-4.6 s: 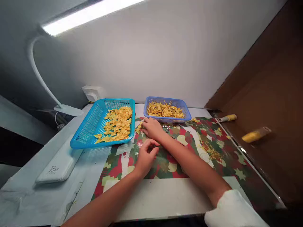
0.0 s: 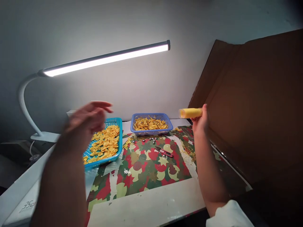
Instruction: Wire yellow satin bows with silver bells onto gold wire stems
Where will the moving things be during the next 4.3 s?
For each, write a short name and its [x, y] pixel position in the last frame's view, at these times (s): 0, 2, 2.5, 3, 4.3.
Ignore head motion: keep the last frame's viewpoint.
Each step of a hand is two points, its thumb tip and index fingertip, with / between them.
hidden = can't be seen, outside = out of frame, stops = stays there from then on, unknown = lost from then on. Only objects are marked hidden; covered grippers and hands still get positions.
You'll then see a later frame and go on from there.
spool of yellow thread: [190, 113] [208, 115] [197, 115] [164, 118] [153, 140]
right hand: [206, 103]/[200, 111] [209, 113]/[208, 113] [208, 110]/[207, 115] [183, 109]/[178, 115] [157, 139]/[164, 134]

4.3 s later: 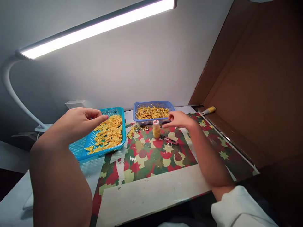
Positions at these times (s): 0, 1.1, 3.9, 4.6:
pink thread snips: [169, 141] [158, 136] hidden hidden
left hand: [108, 117]/[94, 126] [114, 115]/[99, 126] [119, 115]/[108, 124] [109, 107]/[93, 119]
right hand: [161, 128]/[168, 122] [166, 137]/[163, 136] [204, 101]/[204, 102] [159, 132]/[159, 128]

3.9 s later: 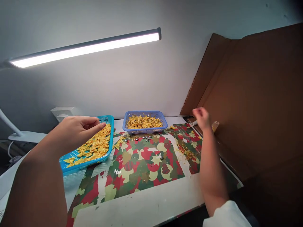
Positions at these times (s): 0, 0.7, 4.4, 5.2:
left hand: [105, 126]/[93, 135] [95, 119]/[76, 131] [102, 134]/[99, 134] [131, 146]/[133, 148]
right hand: [192, 113]/[192, 114] [148, 143]/[148, 138] unknown

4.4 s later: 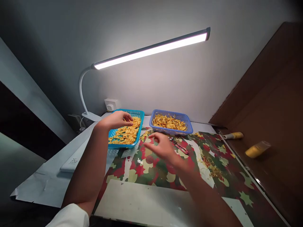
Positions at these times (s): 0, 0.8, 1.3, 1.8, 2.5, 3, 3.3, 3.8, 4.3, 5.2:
length of thin yellow thread: hidden [168, 132] [171, 125] [177, 130] [189, 123] [190, 121] [177, 118] [179, 115] [201, 130] [199, 137]
left hand: [135, 125]/[133, 124] [157, 141]/[157, 143] [151, 125]/[147, 134] [159, 143]/[160, 132] [169, 133]/[164, 142] [156, 127]/[150, 136] [134, 114]/[127, 124] [105, 98]/[106, 115] [176, 155]/[180, 148] [176, 153]/[178, 157]

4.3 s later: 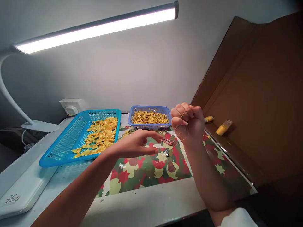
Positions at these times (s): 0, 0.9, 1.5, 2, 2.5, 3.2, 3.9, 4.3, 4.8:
length of thin yellow thread: [181, 121] [179, 128] [197, 135] [151, 120] [89, 118] [76, 115] [143, 133] stops
left hand: [160, 151]/[164, 143] [160, 149]/[162, 153] [147, 136]/[148, 139] [112, 130]/[107, 134] [80, 112]/[74, 114] [62, 93]/[59, 94] [138, 135]/[142, 135] [139, 132]/[139, 137] [137, 132]/[137, 136]
right hand: [191, 106]/[192, 117] [194, 102]/[196, 112] [218, 99]/[219, 113] [188, 112]/[199, 124] [209, 113]/[210, 109] [142, 135]/[152, 145] [146, 133]/[157, 141] stops

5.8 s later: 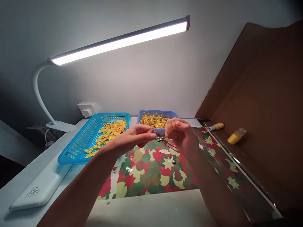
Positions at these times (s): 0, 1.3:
left hand: [159, 137]/[143, 142] [146, 121]/[131, 135]
right hand: [173, 123]/[180, 134] [190, 116]/[193, 131]

